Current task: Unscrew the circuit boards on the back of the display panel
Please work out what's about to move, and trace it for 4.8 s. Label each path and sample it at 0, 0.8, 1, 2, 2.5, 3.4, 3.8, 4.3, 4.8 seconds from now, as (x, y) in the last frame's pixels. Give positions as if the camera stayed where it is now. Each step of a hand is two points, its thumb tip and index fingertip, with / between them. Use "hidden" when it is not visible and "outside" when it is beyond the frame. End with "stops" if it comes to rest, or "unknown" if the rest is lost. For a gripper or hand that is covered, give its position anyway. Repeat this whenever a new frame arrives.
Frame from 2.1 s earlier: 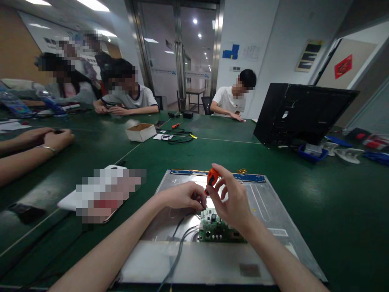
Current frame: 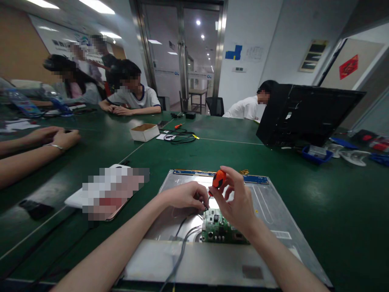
orange and black screwdriver: (216, 184) (224, 178) (224, 178) (230, 184) (223, 189) (222, 191) stops
left hand: (204, 212)/(206, 211) (201, 185)/(201, 187) (202, 190)/(201, 192) (199, 230)/(206, 237) (200, 236)/(207, 243) stops
right hand: (214, 187)/(219, 169) (221, 180)/(230, 164) (219, 181)/(227, 164) (226, 185)/(236, 168) (221, 188)/(229, 171) (219, 191)/(229, 173) (218, 191)/(228, 173) (217, 193)/(227, 175) (218, 196)/(227, 176)

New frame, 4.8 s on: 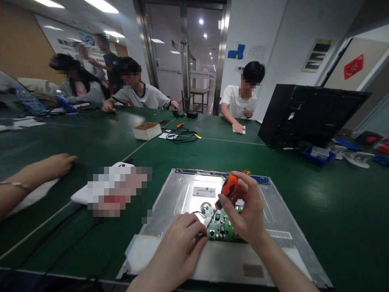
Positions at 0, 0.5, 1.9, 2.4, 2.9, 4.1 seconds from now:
orange and black screwdriver: (225, 193) (223, 196) (218, 209) stops
right hand: (221, 195)/(230, 175) (219, 199)/(227, 178) (216, 215)/(219, 192) (212, 219)/(214, 198) (214, 217)/(216, 194) (214, 219)/(214, 193)

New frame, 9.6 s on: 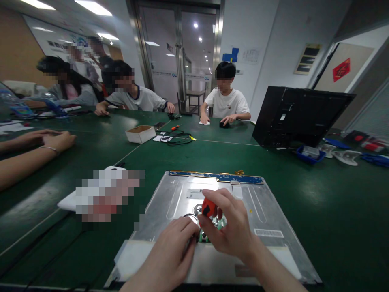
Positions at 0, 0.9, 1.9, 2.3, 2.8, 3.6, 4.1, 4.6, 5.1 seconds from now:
right hand: (203, 216)/(201, 195) (203, 218)/(200, 196) (205, 221)/(201, 194) (205, 216)/(201, 194) (207, 217)/(201, 191) (208, 217)/(201, 190) (202, 219)/(202, 195) (205, 215)/(203, 195) (211, 216)/(204, 186)

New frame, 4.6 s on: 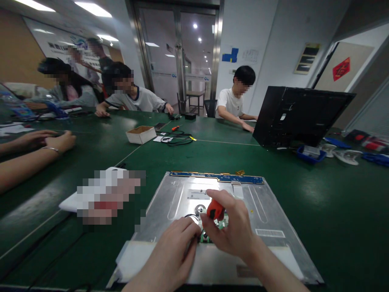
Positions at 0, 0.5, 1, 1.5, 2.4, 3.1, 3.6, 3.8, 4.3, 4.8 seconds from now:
right hand: (206, 215)/(204, 195) (213, 217)/(205, 187) (207, 219)/(201, 193) (204, 216)/(201, 195) (203, 217)/(201, 197) (210, 216)/(204, 194) (208, 217)/(202, 192) (211, 216)/(203, 190) (206, 220)/(204, 197) (204, 217)/(202, 198)

